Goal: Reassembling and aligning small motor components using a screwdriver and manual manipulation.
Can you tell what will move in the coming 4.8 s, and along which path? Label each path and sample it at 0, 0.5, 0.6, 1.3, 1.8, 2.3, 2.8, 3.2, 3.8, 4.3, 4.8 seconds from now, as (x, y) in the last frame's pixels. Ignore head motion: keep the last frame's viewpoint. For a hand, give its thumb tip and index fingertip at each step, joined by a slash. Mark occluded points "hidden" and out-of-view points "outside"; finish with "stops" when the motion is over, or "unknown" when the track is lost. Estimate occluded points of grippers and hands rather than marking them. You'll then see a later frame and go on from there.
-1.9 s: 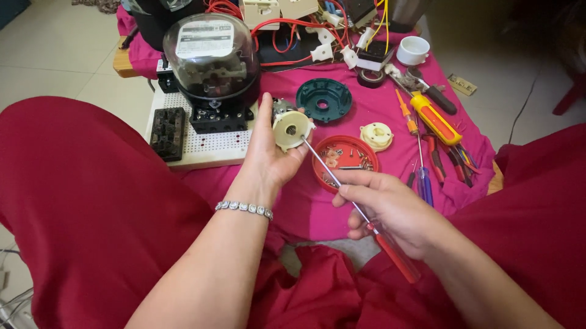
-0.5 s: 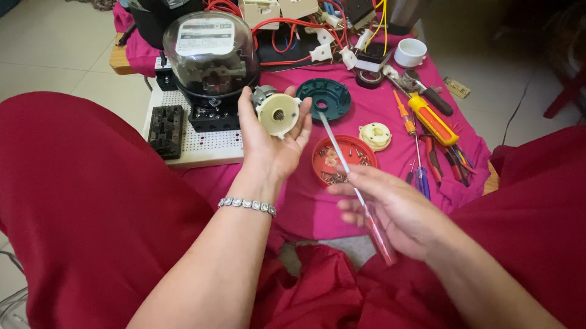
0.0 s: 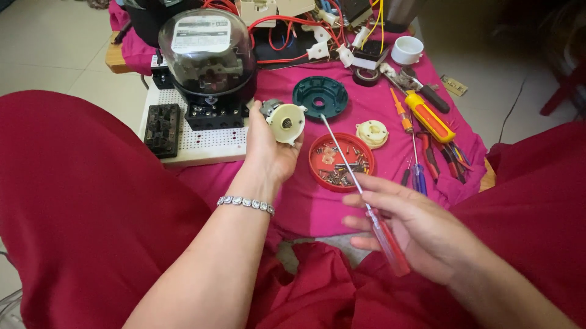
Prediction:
red-handled screwdriver: (368, 205) (358, 195) (358, 196) (359, 195) (357, 194) (356, 189) (356, 192) (355, 198) (355, 221) (360, 217) (363, 219)
small metal motor: (271, 109) (269, 107) (268, 106) (265, 103) (266, 108) (257, 107) (257, 107) (258, 107) (278, 111) (283, 112) (288, 114)
flat cream plate with tabs: (287, 122) (287, 124) (288, 124) (291, 124) (292, 128) (287, 124) (287, 125) (288, 125) (302, 134) (306, 136) (310, 138)
left hand: (255, 104)/(278, 104) (274, 99)/(281, 102) (275, 101)/(281, 103) (284, 100)/(292, 102) (288, 106)/(275, 107) (280, 103)/(272, 106) (280, 104)/(269, 107) (283, 104)/(269, 106) (298, 112)/(285, 107) (302, 113)/(289, 108) (308, 116)/(291, 107)
right hand: (368, 194)/(351, 178) (358, 209)/(348, 177) (357, 208)/(348, 179) (367, 199)/(345, 177) (355, 208)/(347, 178) (366, 200)/(346, 177) (357, 210)/(350, 191) (355, 208)/(340, 201) (352, 216)/(345, 214) (352, 207)/(349, 208) (354, 200)/(342, 198)

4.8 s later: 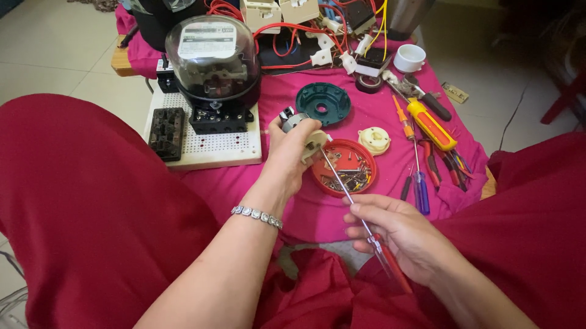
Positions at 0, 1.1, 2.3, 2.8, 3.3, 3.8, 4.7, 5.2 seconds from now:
red-handled screwdriver: (366, 226) (379, 207) (378, 207) (381, 209) (380, 210) (382, 209) (391, 202) (408, 195)
left hand: (313, 123)/(295, 114) (321, 118)/(287, 115) (320, 118)/(279, 114) (307, 136)/(279, 113) (308, 143)/(293, 119) (327, 150)/(325, 133) (318, 147)/(325, 150) (310, 140)/(315, 129)
right hand: (357, 207)/(345, 205) (361, 184)/(355, 186) (358, 186)/(358, 182) (362, 186)/(360, 182) (361, 187)/(360, 183) (362, 184)/(362, 181) (374, 175)/(372, 173) (396, 161)/(396, 159)

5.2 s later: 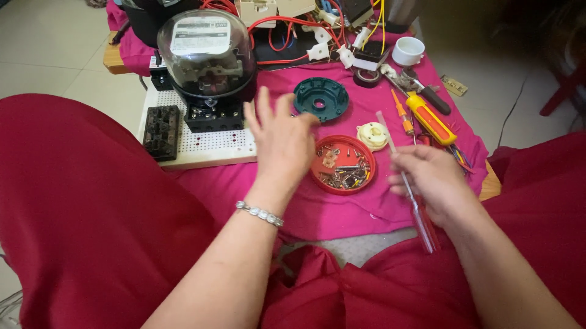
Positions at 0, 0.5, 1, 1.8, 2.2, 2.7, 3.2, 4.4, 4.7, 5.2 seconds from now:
red-handled screwdriver: (409, 190) (410, 156) (396, 164) (376, 176) stops
flat cream plate with tabs: hidden hidden hidden (299, 141) (369, 112) (363, 127) (308, 142) (293, 172) (289, 170) (289, 170)
small cream disc with holes: (374, 133) (374, 133) (374, 133) (374, 133) hidden hidden hidden (377, 133) (384, 125) (319, 146)
left hand: (309, 135)/(314, 124) (303, 143)/(286, 105) (307, 143)/(292, 109) (286, 92)/(285, 105) (311, 130)/(293, 91) (299, 135)/(294, 108) (298, 133)/(299, 126) (298, 146)/(300, 142) (303, 145)/(305, 143) (320, 120)/(323, 129)
right hand: (397, 156)/(396, 154) (408, 141)/(405, 131) (391, 133)/(389, 121) (314, 146)/(310, 134) (380, 117)/(385, 117) (378, 123)/(385, 121) (340, 132)/(342, 127) (369, 139)/(388, 131) (382, 126)/(395, 124) (341, 126)/(339, 114)

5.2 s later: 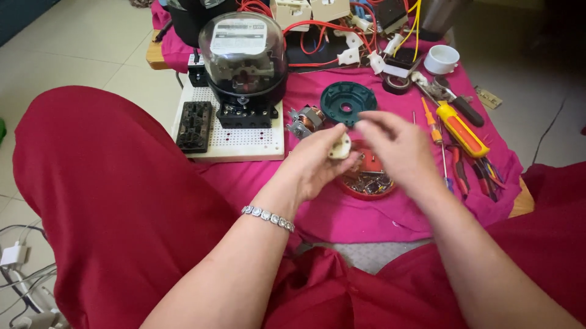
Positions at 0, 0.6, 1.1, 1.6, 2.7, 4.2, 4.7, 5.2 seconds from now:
red-handled screwdriver: (414, 117) (414, 117) (414, 117) (414, 117) (414, 117) (410, 199) (410, 202) (408, 212)
flat cream plate with tabs: (307, 168) (307, 168) (307, 168) (301, 167) (263, 181) stops
cream ring housing: (392, 136) (386, 128) (298, 162) (297, 162) (262, 176) stops
small cream disc with holes: (340, 146) (263, 110) (258, 105) (254, 103) (274, 112) (333, 129) stops
left hand: (342, 121)/(343, 131) (265, 92)/(262, 93) (259, 86)/(259, 89) (256, 85)/(256, 88) (259, 99)/(273, 96) (338, 140)/(334, 118) (339, 139)/(340, 118) (339, 143)/(343, 120)
right hand: (363, 128)/(361, 116) (405, 126)/(404, 116) (315, 152)/(316, 146) (313, 153)/(317, 151) (327, 144)/(328, 144) (416, 213)/(402, 189) (415, 209)/(397, 191) (415, 208)/(390, 192)

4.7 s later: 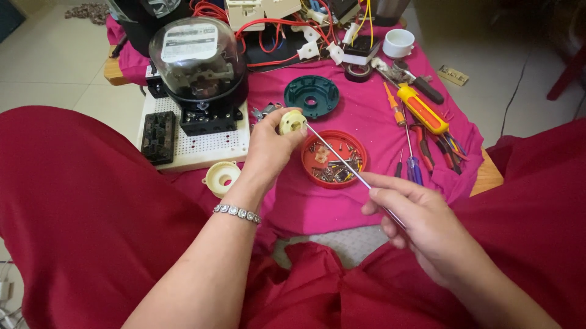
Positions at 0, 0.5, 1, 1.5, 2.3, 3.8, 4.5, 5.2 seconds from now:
red-handled screwdriver: (370, 187) (369, 198) (364, 188) (372, 195) (374, 189) (374, 197) stops
small cream disc with holes: (292, 123) (295, 125) (297, 128) (295, 125) (296, 125) (300, 128) stops
left hand: (301, 133)/(300, 113) (301, 137)/(303, 115) (304, 140)/(302, 120) (298, 137)/(298, 117) (304, 139)/(302, 116) (306, 138)/(308, 119) (306, 138)/(309, 120) (311, 145)/(309, 120)
right hand: (376, 194)/(361, 179) (376, 193)/(354, 180) (371, 200)/(359, 182) (379, 200)/(362, 194) (369, 206)/(371, 177) (357, 192)/(362, 187) (357, 186)/(361, 185) (361, 188)/(363, 187)

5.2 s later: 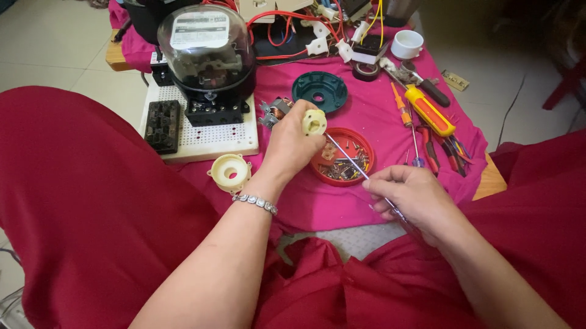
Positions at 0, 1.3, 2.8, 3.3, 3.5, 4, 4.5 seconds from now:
red-handled screwdriver: (385, 197) (392, 202) (376, 198) (371, 196) (364, 200) (349, 173) (377, 195)
small cream disc with holes: (314, 122) (316, 126) (316, 113) (318, 113) (324, 114) (319, 114) (323, 111)
left hand: (321, 141)/(320, 115) (321, 147)/(318, 124) (311, 96)/(317, 89) (310, 97)/(319, 93) (318, 102)/(325, 96) (313, 105)/(320, 97) (316, 105)/(325, 94)
right hand: (370, 186)/(371, 185) (374, 188)/(375, 188) (364, 180)/(353, 175) (367, 167)/(349, 164) (355, 176)/(332, 175) (353, 181)/(344, 177) (359, 173)/(351, 178)

